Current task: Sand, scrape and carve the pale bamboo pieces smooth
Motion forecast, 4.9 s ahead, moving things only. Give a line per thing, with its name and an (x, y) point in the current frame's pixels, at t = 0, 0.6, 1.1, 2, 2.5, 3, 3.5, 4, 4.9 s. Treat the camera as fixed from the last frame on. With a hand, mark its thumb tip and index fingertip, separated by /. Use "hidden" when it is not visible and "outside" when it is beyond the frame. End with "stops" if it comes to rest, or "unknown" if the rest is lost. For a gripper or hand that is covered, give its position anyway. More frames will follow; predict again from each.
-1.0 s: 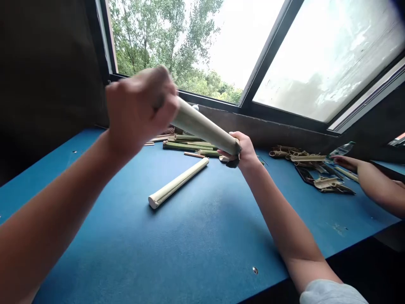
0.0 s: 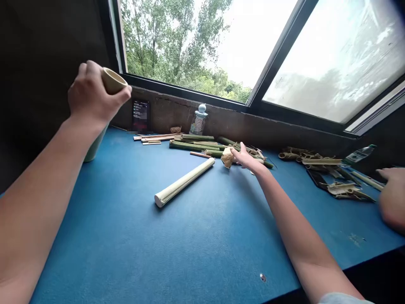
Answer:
thick pale bamboo tube with slanted end: (101, 127) (128, 136) (143, 162) stops
large crumpled brown sandpaper sheet: (227, 157) (226, 152) (205, 167) (184, 167) (185, 165) (163, 143) (160, 145) stops
small brown sandpaper scrap: hidden hidden hidden hidden hidden (214, 143) (206, 161) (192, 169) (168, 199)
left hand: (132, 87)/(108, 71) (146, 134)/(132, 137) (165, 146)/(156, 145) (201, 149)/(195, 151) (196, 141)/(189, 146) (179, 114)/(173, 119) (165, 134)/(158, 130) (174, 199)/(164, 196) (169, 204)/(155, 204)
right hand: (226, 150)/(239, 142) (225, 151)/(223, 150) (209, 168)/(206, 156) (205, 153)/(206, 152) (204, 149)/(202, 155) (215, 144)/(214, 144) (203, 163)/(204, 156) (197, 173)/(188, 170) (189, 189)/(173, 184)

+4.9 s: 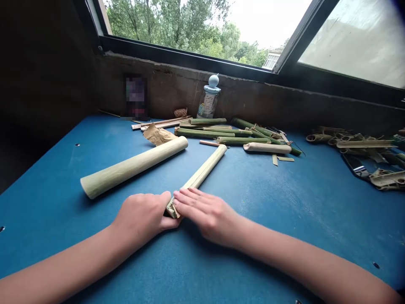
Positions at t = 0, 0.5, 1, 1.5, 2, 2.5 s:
small brown sandpaper scrap: (177, 209) (184, 206) (198, 174) (200, 173) (191, 187) (176, 212)
right hand: (202, 195)/(182, 190) (203, 195)/(183, 193) (206, 189)/(185, 189) (207, 189)/(189, 186) (203, 197)/(186, 192) (201, 196)/(185, 191)

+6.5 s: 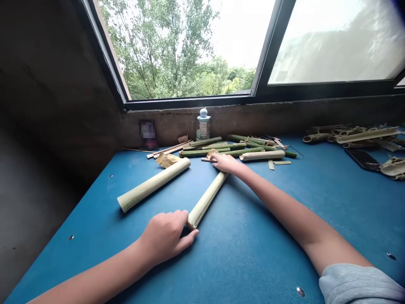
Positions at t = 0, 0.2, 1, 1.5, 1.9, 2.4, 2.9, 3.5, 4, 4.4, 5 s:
slim pale grooved bamboo piece: (209, 195) (214, 200) (120, 256) (167, 287) (155, 268) (159, 267) (156, 267) (159, 263) (160, 262) (161, 264) (151, 267)
wooden-handled carving knife: (208, 160) (210, 159) (226, 164) (210, 189) (203, 200) (194, 216) (189, 222) (191, 226) (187, 220) (189, 221) (192, 217)
left hand: (193, 229)/(183, 228) (200, 236)/(189, 231) (120, 161)/(144, 173) (202, 234)/(199, 232) (180, 210)/(176, 213) (189, 217)/(180, 220) (187, 219)/(178, 224) (191, 219)/(182, 221) (191, 222)/(181, 219) (193, 220)/(182, 219) (190, 221)/(179, 222)
right hand: (210, 165)/(211, 160) (210, 163)/(211, 159) (231, 172)/(222, 160) (211, 196)/(208, 184) (204, 205)/(200, 208) (196, 221)/(195, 228) (190, 229)/(190, 239) (191, 233)/(188, 243) (188, 227)/(184, 239) (188, 227)/(184, 238) (192, 220)/(195, 231)

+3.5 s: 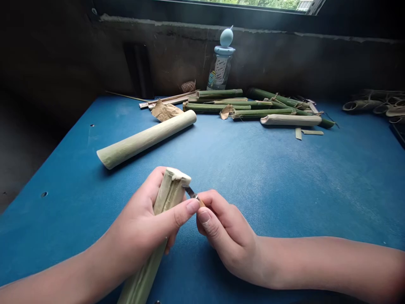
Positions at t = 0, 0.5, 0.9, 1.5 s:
slim pale grooved bamboo piece: (149, 258) (152, 250) (153, 257) (137, 261)
wooden-handled carving knife: (199, 201) (194, 193) (197, 196) (203, 192)
right hand: (200, 213)/(193, 221) (195, 204)/(188, 216) (196, 206)/(188, 217) (204, 197)/(205, 208)

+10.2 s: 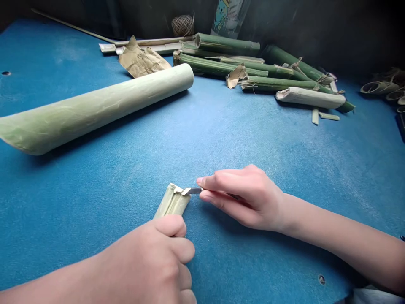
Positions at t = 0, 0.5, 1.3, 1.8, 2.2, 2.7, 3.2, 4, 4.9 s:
wooden-handled carving knife: (201, 191) (202, 198) (197, 197) (196, 194) (198, 198) stops
left hand: (189, 285)/outside (197, 294)/outside (190, 298)/outside (198, 303)/outside (197, 297)/outside (202, 288)/outside (200, 281)/outside (198, 288)/(169, 303) (200, 288)/outside
right hand: (205, 202)/(204, 202) (206, 208)/(207, 209) (200, 206)/(196, 196) (197, 202)/(198, 201) (203, 205)/(200, 203) (202, 210)/(194, 197) (202, 210)/(203, 214) (202, 205)/(217, 220) (200, 209)/(212, 218)

